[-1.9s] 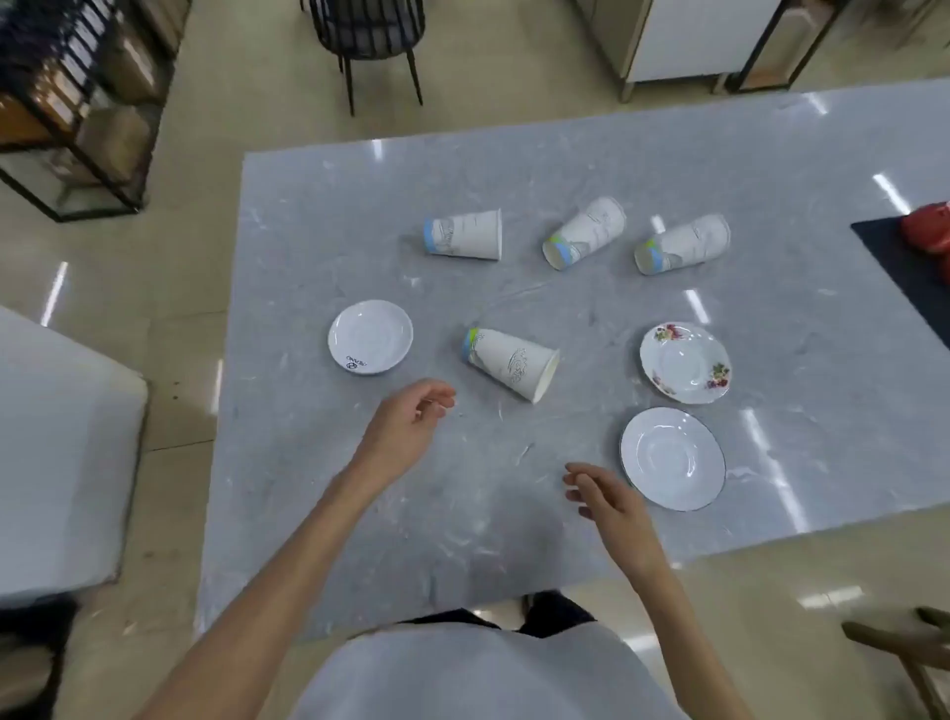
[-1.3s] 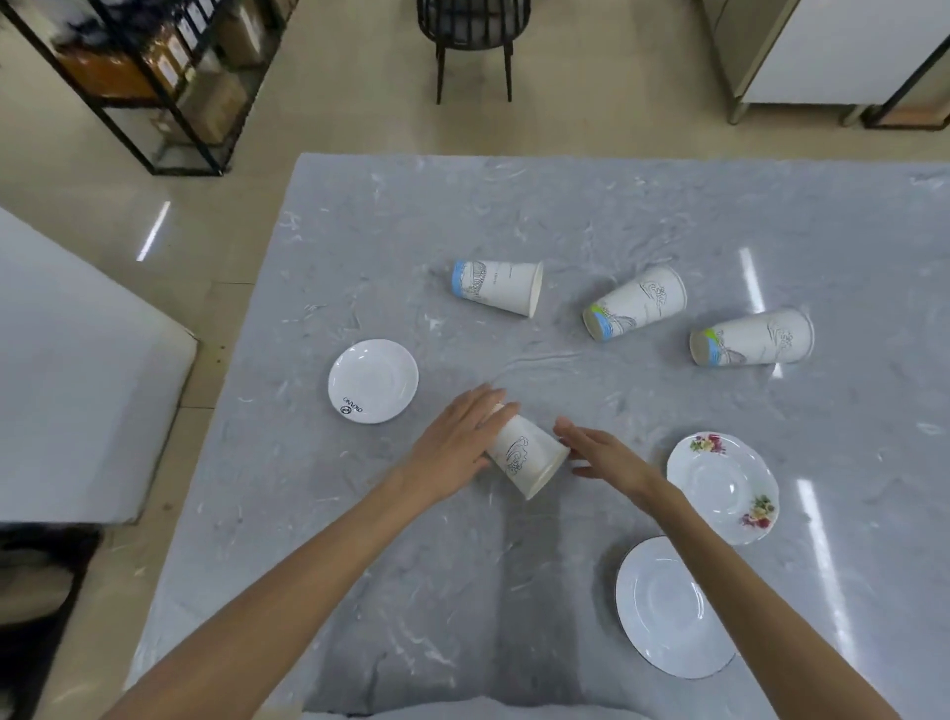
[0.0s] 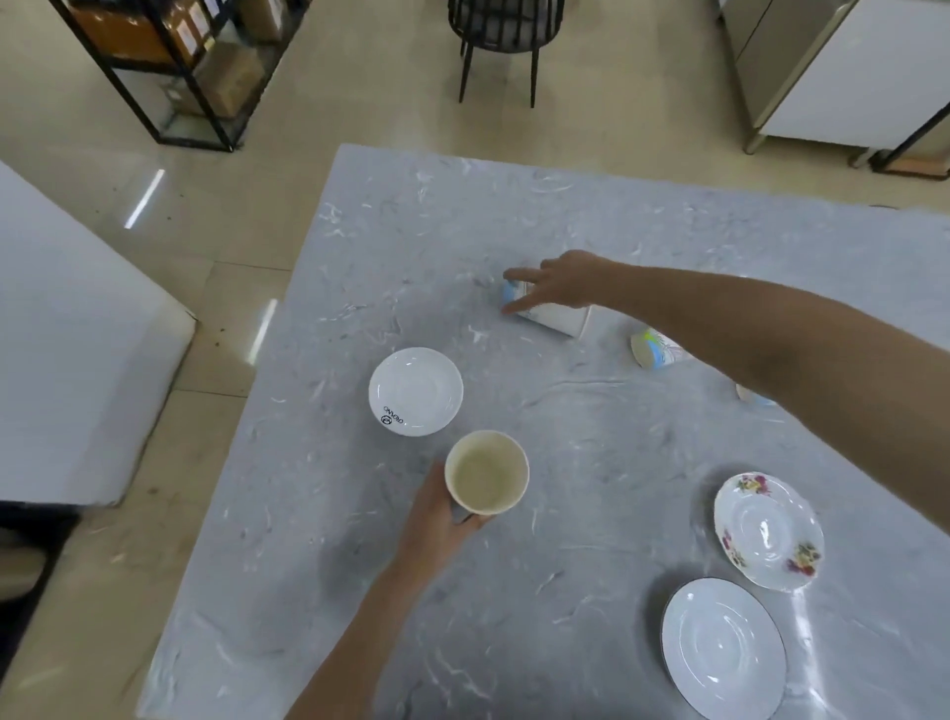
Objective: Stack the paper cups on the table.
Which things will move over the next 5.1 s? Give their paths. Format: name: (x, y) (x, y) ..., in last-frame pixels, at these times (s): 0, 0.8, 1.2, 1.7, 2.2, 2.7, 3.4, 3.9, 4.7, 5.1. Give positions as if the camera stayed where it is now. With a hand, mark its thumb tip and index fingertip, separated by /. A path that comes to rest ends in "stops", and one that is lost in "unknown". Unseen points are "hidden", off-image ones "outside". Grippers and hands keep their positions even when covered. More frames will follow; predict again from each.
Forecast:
white printed paper cup: (485, 475) (486, 475) (486, 473) (561, 459) (630, 480) (649, 463) (649, 463) (649, 463) (648, 476) (559, 507)
white printed paper cup: (551, 310) (558, 361) (598, 359) (631, 446) (645, 446) (650, 447) (650, 447) hidden hidden hidden
white printed paper cup: (658, 349) (658, 349) (658, 349) (658, 349) (658, 349) (699, 333) (620, 324) (679, 434) hidden hidden
white printed paper cup: (754, 395) (754, 395) (754, 395) (754, 395) (754, 395) (754, 395) (748, 367) (733, 357) (676, 447) (571, 470)
left hand: (498, 511)/(474, 455) (496, 511)/(468, 458) (499, 513)/(473, 459) (598, 494)/(562, 443) (621, 494)/(606, 444) (686, 333)/(666, 309) (627, 327)/(600, 261) (687, 485)/(654, 398) (682, 501)/(656, 416) (584, 525)/(557, 448)
right hand: (552, 295)/(501, 304) (576, 380)/(551, 320) (563, 400)/(595, 349) (593, 481)/(649, 410) (624, 491)/(673, 434) (839, 363)/(818, 396) (796, 339)/(770, 354) (784, 354)/(749, 349) (662, 496)/(707, 415) (565, 527)/(605, 441)

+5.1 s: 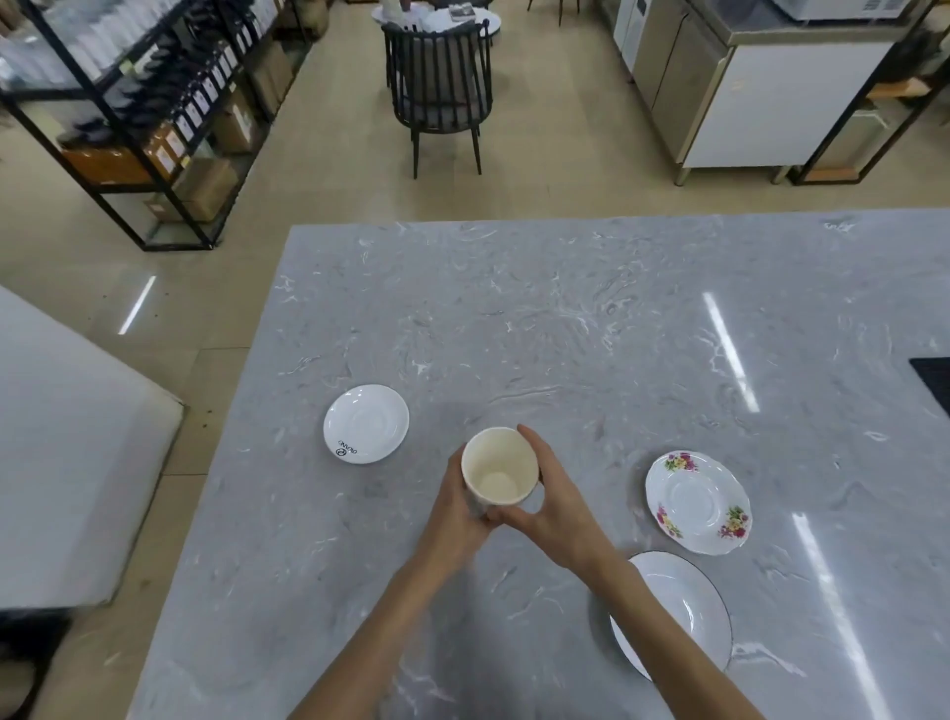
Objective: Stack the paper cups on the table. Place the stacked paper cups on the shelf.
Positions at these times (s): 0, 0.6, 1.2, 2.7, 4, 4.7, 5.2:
white printed paper cup: (494, 502) (493, 520) outside outside hidden hidden hidden
white printed paper cup: (500, 466) (491, 485) outside hidden hidden hidden hidden
left hand: (517, 513)/(483, 447) (519, 540)/(470, 489) outside unknown
right hand: (489, 512)/(520, 433) (534, 550)/(526, 495) outside outside unknown

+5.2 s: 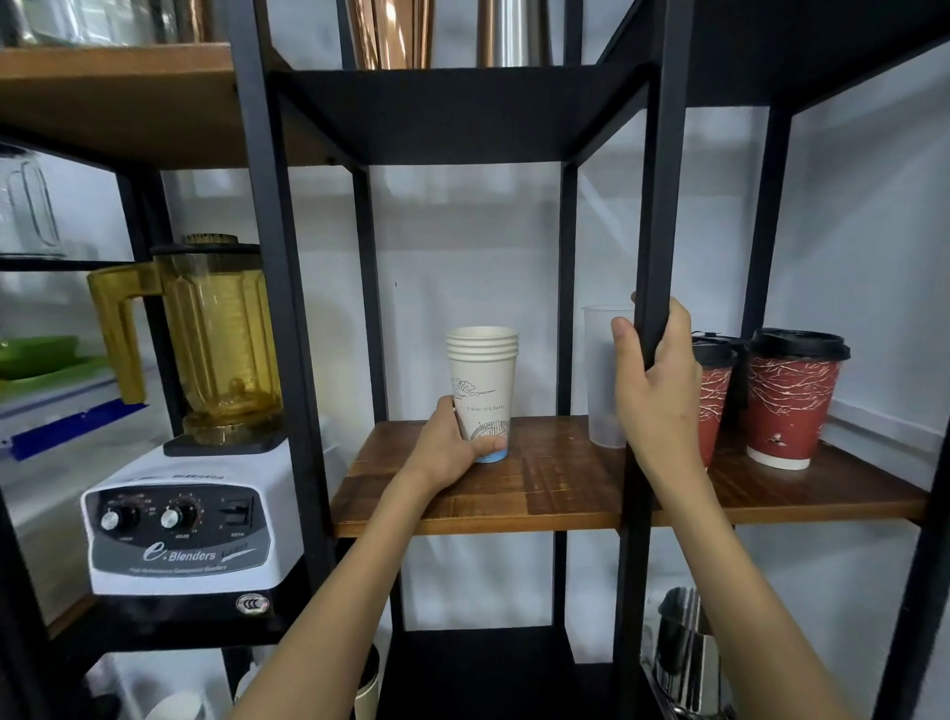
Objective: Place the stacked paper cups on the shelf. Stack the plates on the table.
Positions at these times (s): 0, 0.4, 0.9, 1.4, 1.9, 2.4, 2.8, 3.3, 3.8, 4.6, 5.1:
left hand: (507, 439)/(474, 404) (507, 441)/(475, 406) (491, 456)/(412, 401) outside unknown
right hand: (623, 319)/(646, 295) (621, 320)/(646, 296) (603, 351)/(622, 320) outside unknown

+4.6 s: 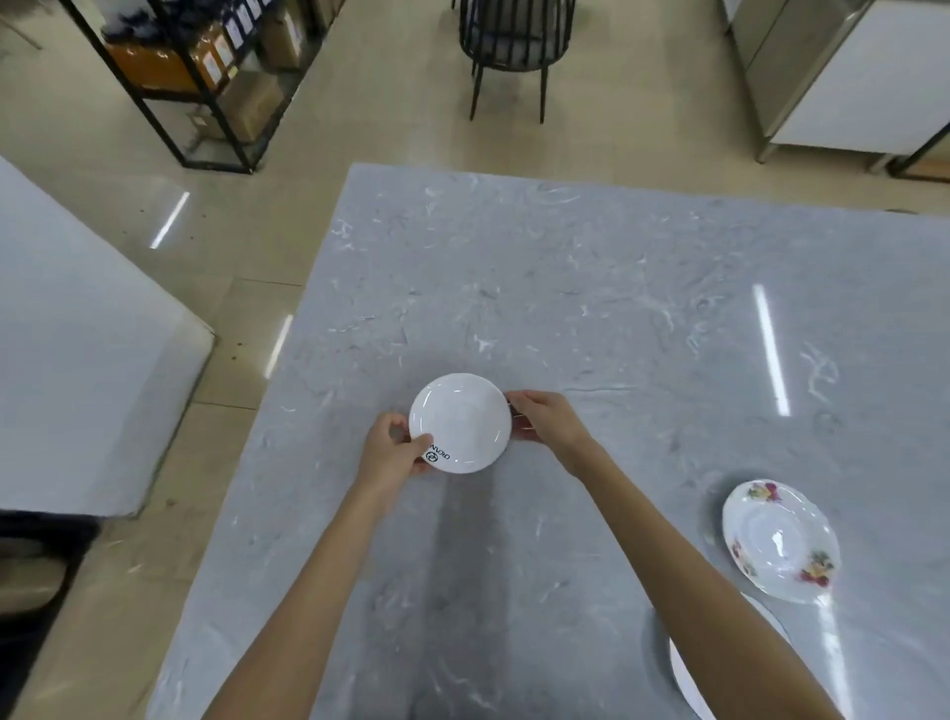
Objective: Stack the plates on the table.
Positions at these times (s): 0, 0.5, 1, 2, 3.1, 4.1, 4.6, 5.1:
small white plate with black logo: (460, 423) (693, 623) (737, 660) (739, 665) hidden hidden hidden hidden
white plate with floral pattern: (781, 540) (769, 536) (750, 527) (782, 518) (723, 652) (723, 656) (721, 655) (688, 671)
left hand: (429, 440)/(413, 428) (639, 621)/(636, 608) (686, 662)/(672, 651) (700, 664)/(662, 632) (670, 659)/(667, 644) (696, 666)/(678, 644) (716, 664)/(685, 641) (690, 708)/(641, 665)
right hand: (515, 403)/(496, 408) (842, 544)/(825, 544) (807, 537)/(801, 535) (846, 546)/(828, 546) (798, 659)/(796, 666) (802, 664)/(785, 640) (861, 647)/(801, 652) (833, 646)/(769, 666)

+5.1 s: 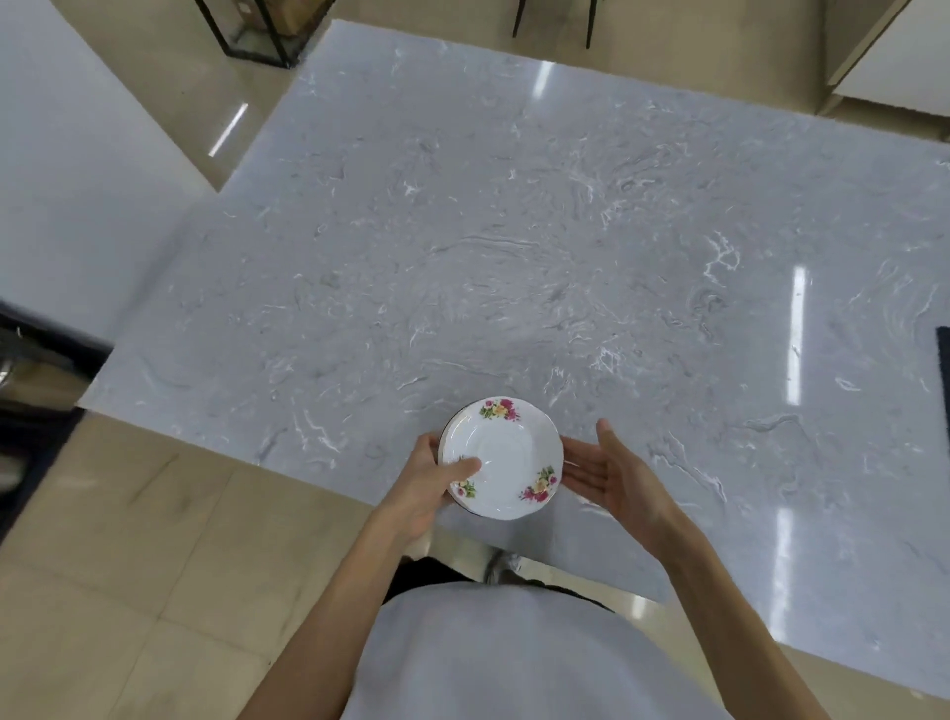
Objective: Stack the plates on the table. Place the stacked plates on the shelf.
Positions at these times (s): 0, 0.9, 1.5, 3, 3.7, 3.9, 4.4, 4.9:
white plate with floral pattern: (502, 457) outside outside outside outside outside outside outside
left hand: (480, 464)/(460, 439) outside outside outside outside outside outside outside
right hand: (596, 421)/(551, 442) (52, 485)/(51, 490) outside unknown

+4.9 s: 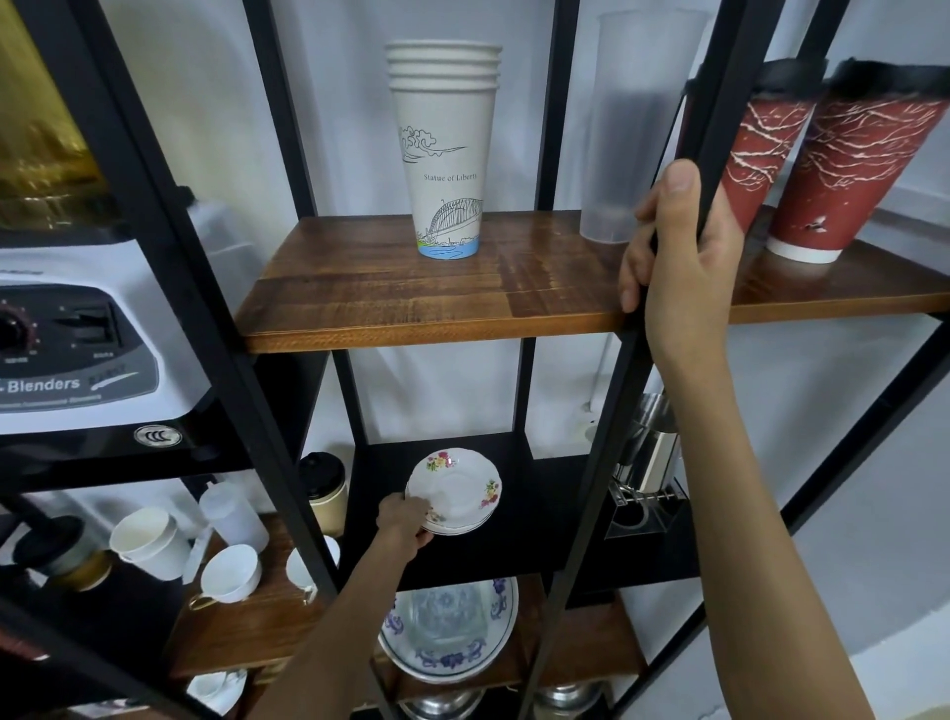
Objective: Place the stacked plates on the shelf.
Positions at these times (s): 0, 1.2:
left hand: (428, 506)/(422, 497) (426, 494)/(392, 488)

